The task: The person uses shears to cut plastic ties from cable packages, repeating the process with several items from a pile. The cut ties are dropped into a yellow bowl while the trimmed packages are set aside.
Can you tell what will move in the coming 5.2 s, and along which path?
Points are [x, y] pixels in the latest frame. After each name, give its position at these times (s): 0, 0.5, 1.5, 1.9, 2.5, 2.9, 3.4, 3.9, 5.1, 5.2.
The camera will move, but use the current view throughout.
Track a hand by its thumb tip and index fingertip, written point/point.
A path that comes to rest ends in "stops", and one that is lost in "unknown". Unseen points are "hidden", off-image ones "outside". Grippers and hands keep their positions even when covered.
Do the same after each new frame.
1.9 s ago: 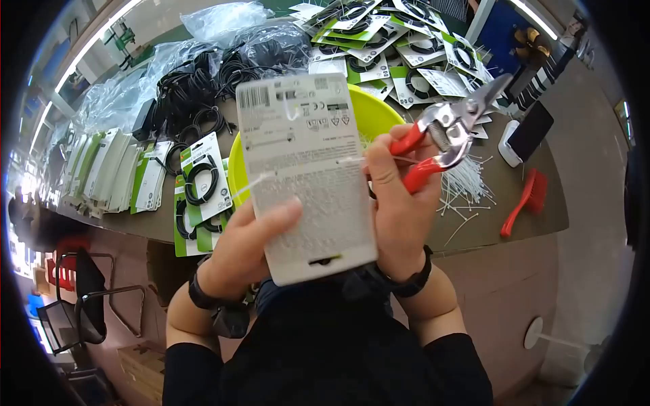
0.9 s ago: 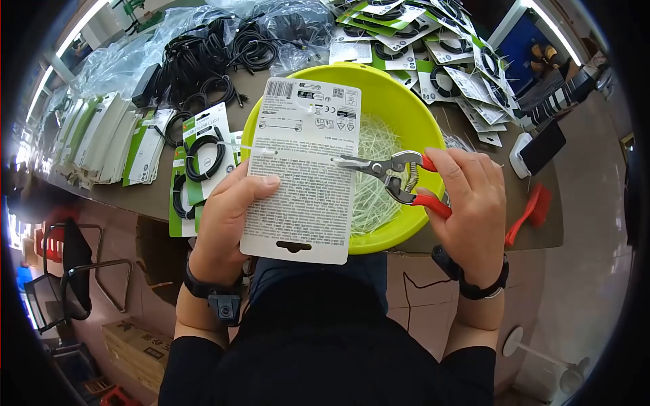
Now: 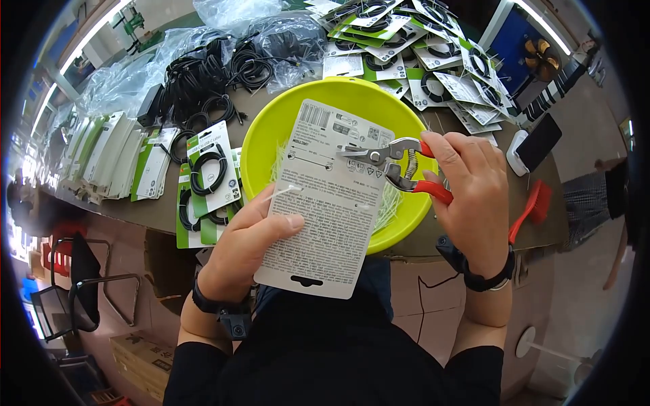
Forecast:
red-handled shears: [402, 163] [379, 182] [442, 138] [442, 132] [347, 191] [352, 192] [353, 189] [481, 135] [501, 150] [503, 150]
USB-C cable package: [325, 198] [332, 191] [335, 184] [325, 143] [248, 108] [247, 110] [243, 109] [235, 159] [98, 240] [102, 269]
stack of USB-C cable packages: [205, 188] [205, 188] [205, 188] [205, 188] [205, 188] [205, 188] [205, 188] [217, 203] [135, 261] [134, 286]
left hand: [296, 217]/[313, 186] [307, 208]/[325, 175] [287, 141]/[264, 78] [306, 167]/[314, 136] [249, 144]/[241, 110] [240, 142]/[239, 110] [248, 151]/[239, 126] [176, 181]/[170, 187] [108, 274]/[114, 260] [119, 303]/[125, 291]
right hand: [436, 176]/[432, 138] [421, 186]/[410, 147] [398, 176]/[395, 147] [387, 172]/[400, 139] [377, 216]/[377, 172] [360, 219]/[369, 182] [341, 210]/[351, 183] [456, 145]/[465, 123] [482, 146]/[486, 136] [484, 145]/[488, 134]

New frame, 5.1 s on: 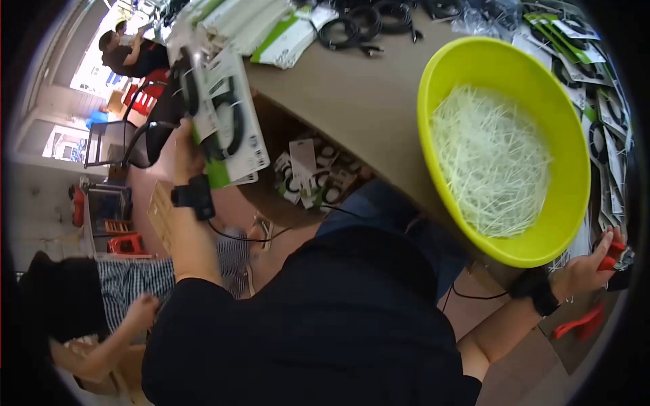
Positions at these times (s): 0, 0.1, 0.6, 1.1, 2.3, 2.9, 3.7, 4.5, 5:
red-handled shears: [616, 256] [618, 257] [620, 244] [623, 227] [598, 175] [599, 177] [607, 189] [625, 224] [627, 222]
USB-C cable package: [191, 86] [182, 116] [277, 160] hidden hidden hidden hidden hidden hidden
stack of USB-C cable packages: [223, 120] [209, 145] [287, 179] [357, 160] hidden hidden hidden hidden hidden
bunch of USB-C cable packages: hidden hidden hidden hidden [571, 39] [575, 38] hidden [535, 143] [535, 143]
left hand: [185, 123]/[200, 111] [182, 154]/[196, 146] [261, 175]/[276, 177] [244, 71]/[289, 49] unknown

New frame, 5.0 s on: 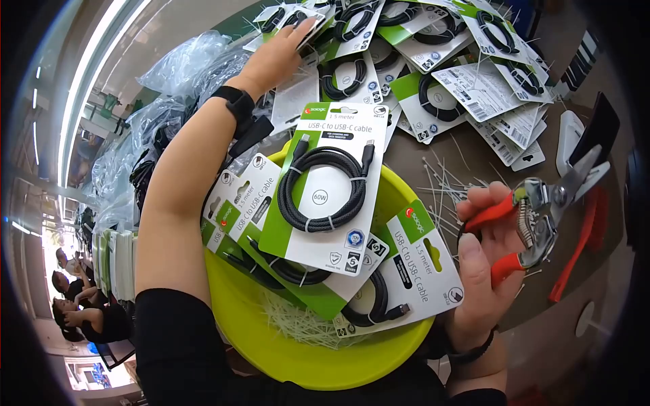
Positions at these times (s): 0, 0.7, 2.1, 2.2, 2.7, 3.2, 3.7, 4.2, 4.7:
red-handled shears: [534, 218] [511, 194] outside [303, 399] [299, 390] [290, 382] [296, 398] [249, 395] outside
small bunch of USB-C cable packages: [295, 22] [318, 226] hidden hidden hidden hidden hidden hidden hidden
USB-C cable package: hidden [271, 269] [185, 300] [161, 307] [172, 351] [188, 357] [195, 364] [222, 355] [190, 347]
left hand: [296, 54]/[311, 22] [265, 333]/[286, 311] [192, 310]/[211, 291] [176, 313]/[196, 293] [162, 335]/[218, 339] [172, 344]/[239, 348] [182, 354]/[248, 355] [196, 345]/[269, 339] [198, 344]/[245, 342]
right hand: [464, 246]/[496, 184] [454, 235]/[473, 184] outside [293, 398]/[285, 386] [333, 395]/[305, 405] [331, 391]/[298, 393] [344, 405]/outside [301, 405]/outside outside

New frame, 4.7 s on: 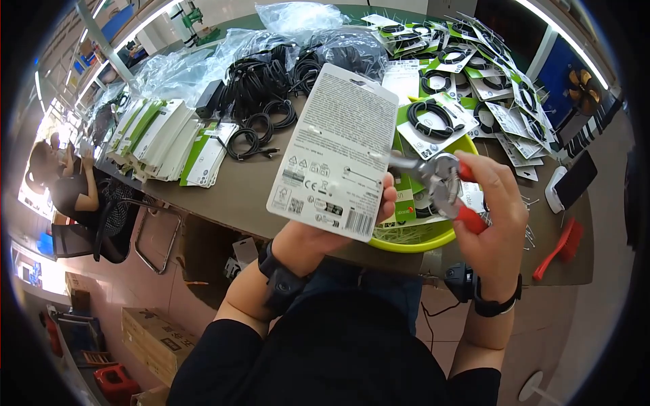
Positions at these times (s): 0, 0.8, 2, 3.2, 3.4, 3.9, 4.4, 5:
red-handled shears: [443, 183] [462, 180] [370, 181] [517, 181] [527, 180] [447, 191] [433, 189] [458, 175]
USB-C cable package: [335, 152] [351, 137] [351, 117] [273, 170] [263, 177] stops
USB-C cable package: [403, 193] [403, 193] hidden [385, 172] [386, 156] [325, 138] [339, 153] [358, 157]
left hand: [341, 156]/[392, 161] [311, 142]/[350, 135] [346, 166]/[348, 142] [368, 142]/[395, 131] [333, 124]/[362, 101] [294, 137]/[371, 150] [298, 155]/[380, 172] [322, 153]/[404, 180]
right hand: [452, 204]/[460, 160] [448, 210]/[462, 163] [397, 201]/[407, 169] [490, 196]/[511, 165] [497, 192]/[515, 164] [468, 209]/[482, 173] [458, 207]/[464, 170] [472, 197]/[481, 160]

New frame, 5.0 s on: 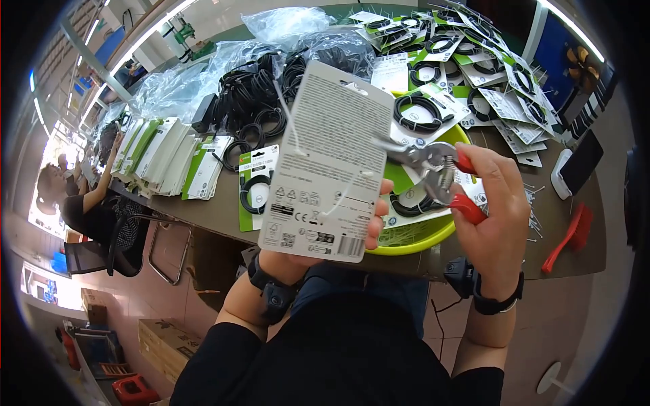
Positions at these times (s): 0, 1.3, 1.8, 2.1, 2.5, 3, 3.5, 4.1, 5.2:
red-handled shears: [438, 171] [397, 202] [421, 184] [436, 183] [392, 197] [390, 207] [389, 197] [347, 199] [497, 197]
USB-C cable package: [327, 162] [307, 156] [289, 149] [307, 133] [297, 124] [280, 119] [258, 115] [319, 126] [274, 180]
left hand: [291, 162]/[381, 180] [286, 155]/[354, 147] [284, 155]/[350, 141] [287, 149]/[304, 128] [301, 159]/[302, 130] [308, 177]/[298, 137] [299, 175]/[278, 135] [329, 187]/[336, 159] [409, 114]/[385, 104]
right hand: [456, 193]/[461, 152] [435, 210]/[429, 171] [433, 214]/[434, 170] [452, 204]/[458, 160] [426, 212]/[423, 172] [415, 238]/[405, 200] [422, 216]/[418, 178] [389, 206]/[383, 176] [478, 214]/[497, 173]

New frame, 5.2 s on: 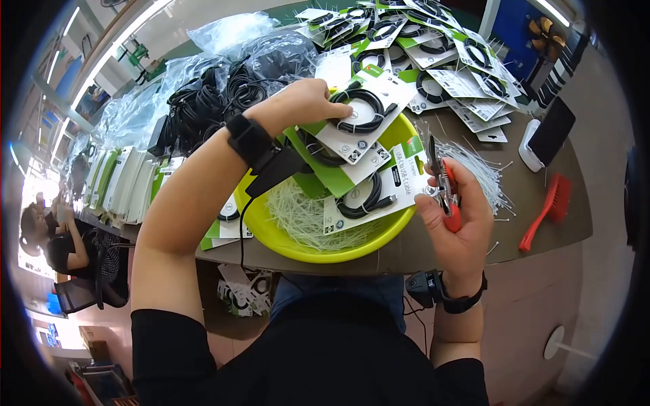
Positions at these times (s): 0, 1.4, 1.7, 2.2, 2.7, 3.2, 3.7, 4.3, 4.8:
red-handled shears: [445, 188] [355, 195] [350, 205] [342, 204] [332, 184] [344, 179] [356, 203] [351, 195] [294, 198]
USB-C cable package: [361, 112] [239, 187] [244, 185] [255, 182] [271, 193] [266, 193] [227, 158] [235, 161] [257, 152]
left hand: [345, 109]/[322, 103] [227, 184]/[304, 188] [243, 178]/[310, 178] [298, 222]/[320, 186] [248, 199]/[327, 203] [247, 185]/[326, 193] [234, 175]/[240, 151] [248, 184]/[245, 159] [273, 206]/[269, 177]
right hand: [424, 209]/[440, 162] [393, 220]/[385, 182] [395, 204]/[381, 166] [379, 219]/[364, 181] [376, 195]/[362, 148] [371, 206]/[363, 160] [391, 211]/[388, 171] [375, 213]/[369, 179] [335, 210]/[323, 180]

